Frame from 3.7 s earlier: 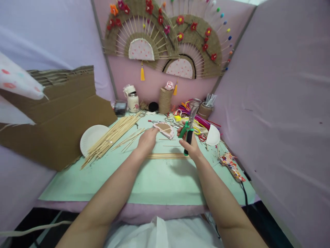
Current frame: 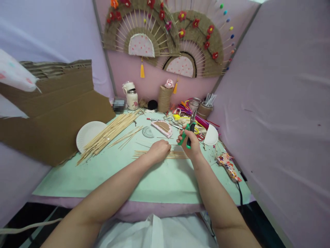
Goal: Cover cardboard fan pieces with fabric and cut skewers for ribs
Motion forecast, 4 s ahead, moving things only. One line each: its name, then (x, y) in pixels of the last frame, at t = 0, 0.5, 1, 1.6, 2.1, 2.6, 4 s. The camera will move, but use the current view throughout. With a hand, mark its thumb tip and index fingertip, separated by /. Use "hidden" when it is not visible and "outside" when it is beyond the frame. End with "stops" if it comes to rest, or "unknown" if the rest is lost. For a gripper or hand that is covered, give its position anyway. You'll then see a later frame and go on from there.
green and black cutting pliers: (189, 131) (186, 130) (188, 129) (181, 128) (169, 133) (163, 138) (164, 138)
bamboo skewer: (150, 147) (144, 149) (144, 143) hidden hidden hidden hidden
bamboo skewer: (174, 145) (171, 145) (171, 146) (151, 125) (142, 117) (144, 119) (148, 122)
left hand: (168, 149)/(168, 152) (163, 150)/(166, 149) (162, 146)/(166, 145) (147, 130)/(153, 127) (139, 124)/(144, 120) (140, 123)/(147, 119) (149, 126)/(156, 122)
right hand: (184, 130)/(184, 128) (182, 129)/(182, 127) (185, 130)/(184, 122) (177, 131)/(174, 123) (166, 136)/(164, 132) (160, 143)/(156, 137) (161, 144)/(158, 136)

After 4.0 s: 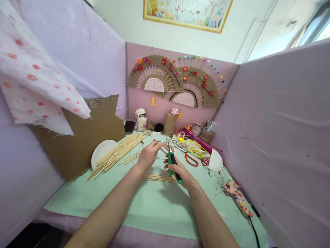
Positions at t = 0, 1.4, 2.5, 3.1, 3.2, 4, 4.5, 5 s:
green and black cutting pliers: (171, 160) (169, 162) (172, 165) (198, 150) (198, 153) stops
bamboo skewer: (161, 144) (161, 145) (158, 152) (151, 165) (152, 167) (153, 167) (152, 168) (149, 164)
left hand: (158, 148)/(164, 145) (158, 150)/(165, 147) (159, 156)/(166, 154) (172, 172)/(171, 173) (173, 173)/(173, 175) (171, 174)/(172, 176) (170, 174)/(171, 175) (166, 167)/(169, 167)
right hand: (168, 165)/(166, 158) (166, 168)/(164, 162) (167, 168)/(170, 167) (192, 152)/(193, 147) (193, 153)/(195, 148) (189, 154)/(191, 150) stops

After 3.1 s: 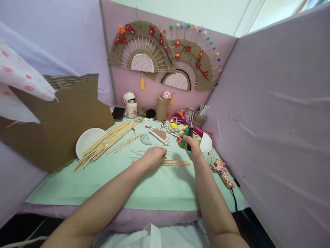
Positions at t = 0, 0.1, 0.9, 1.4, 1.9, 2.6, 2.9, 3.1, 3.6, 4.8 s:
green and black cutting pliers: (189, 134) (189, 137) (187, 138) (186, 138) (188, 137) (168, 147) (167, 149) stops
bamboo skewer: (169, 152) (169, 152) (170, 152) (169, 152) (165, 151) (150, 128) (152, 129) (154, 131) (157, 132) (155, 136)
left hand: (164, 156)/(163, 157) (165, 158)/(164, 159) (162, 158)/(164, 160) (161, 158)/(163, 159) (157, 153)/(161, 152) (146, 130)/(148, 130) (150, 133)/(153, 132) (152, 134)/(156, 133) (155, 136)/(158, 136) (156, 137)/(157, 141)
right hand: (183, 136)/(184, 131) (184, 137)/(186, 132) (180, 138)/(183, 134) (181, 138)/(183, 133) (181, 139)/(184, 134) (167, 154)/(162, 146) (164, 156)/(160, 147) stops

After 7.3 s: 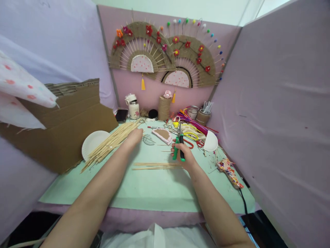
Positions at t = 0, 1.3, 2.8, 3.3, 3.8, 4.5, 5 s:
green and black cutting pliers: (179, 141) (185, 138) (184, 138) (168, 151) (168, 151) (167, 153) (167, 155)
bamboo skewer: (164, 145) (169, 142) (161, 143) (153, 131) (154, 136) (154, 139) (154, 144)
left hand: (140, 134)/(142, 134) (167, 142)/(170, 144) (158, 145)/(162, 144) (152, 134)/(156, 132) (155, 138)/(160, 137) (155, 140)/(161, 138) (156, 143)/(160, 145)
right hand: (175, 144)/(175, 140) (182, 140)/(182, 137) (183, 143)/(180, 136) (166, 158)/(162, 151) (165, 158)/(162, 151) (164, 159)/(162, 153) (163, 161)/(165, 158)

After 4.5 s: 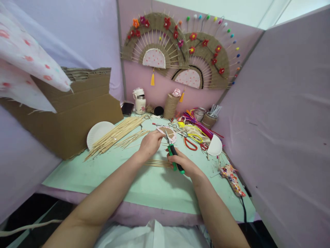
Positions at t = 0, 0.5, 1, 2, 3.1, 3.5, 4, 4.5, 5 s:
green and black cutting pliers: (172, 152) (171, 154) (173, 151) (192, 138) (184, 142) (175, 148) (174, 150) stops
bamboo skewer: (162, 136) (160, 141) (156, 144) (146, 148) hidden hidden hidden hidden hidden
bamboo skewer: hidden hidden hidden (170, 149) (163, 132) (162, 129) (162, 134) stops
left hand: (161, 137)/(167, 136) (161, 141)/(164, 143) unknown
right hand: (169, 157)/(166, 151) (168, 159)/(169, 156) (170, 155)/(172, 153) (190, 142)/(188, 137) (183, 148)/(179, 139) (173, 154)/(170, 148) (171, 156)/(168, 148) stops

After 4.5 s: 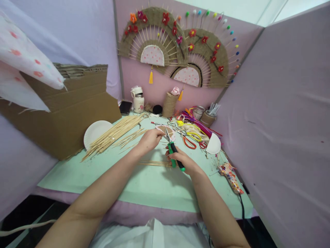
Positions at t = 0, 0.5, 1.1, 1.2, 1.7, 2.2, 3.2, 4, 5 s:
green and black cutting pliers: (172, 149) (172, 150) (171, 150) (171, 150) (170, 152) (176, 144) (185, 139) stops
bamboo skewer: (161, 134) (161, 135) (161, 136) (161, 136) (157, 139) (152, 137) (133, 128) (135, 132) (134, 132)
left hand: (161, 136)/(166, 135) (161, 136)/(166, 137) (162, 136)/(165, 137) (161, 137)/(166, 137) (160, 141)/(163, 143) (156, 138)/(157, 140) (133, 126)/(137, 124) (136, 132)/(139, 132) (133, 128)/(137, 125)
right hand: (170, 155)/(167, 149) (169, 156)/(166, 150) (168, 156)/(166, 151) (168, 156)/(167, 151) (169, 157)/(169, 154) (173, 146)/(172, 144) (187, 140)/(182, 137) stops

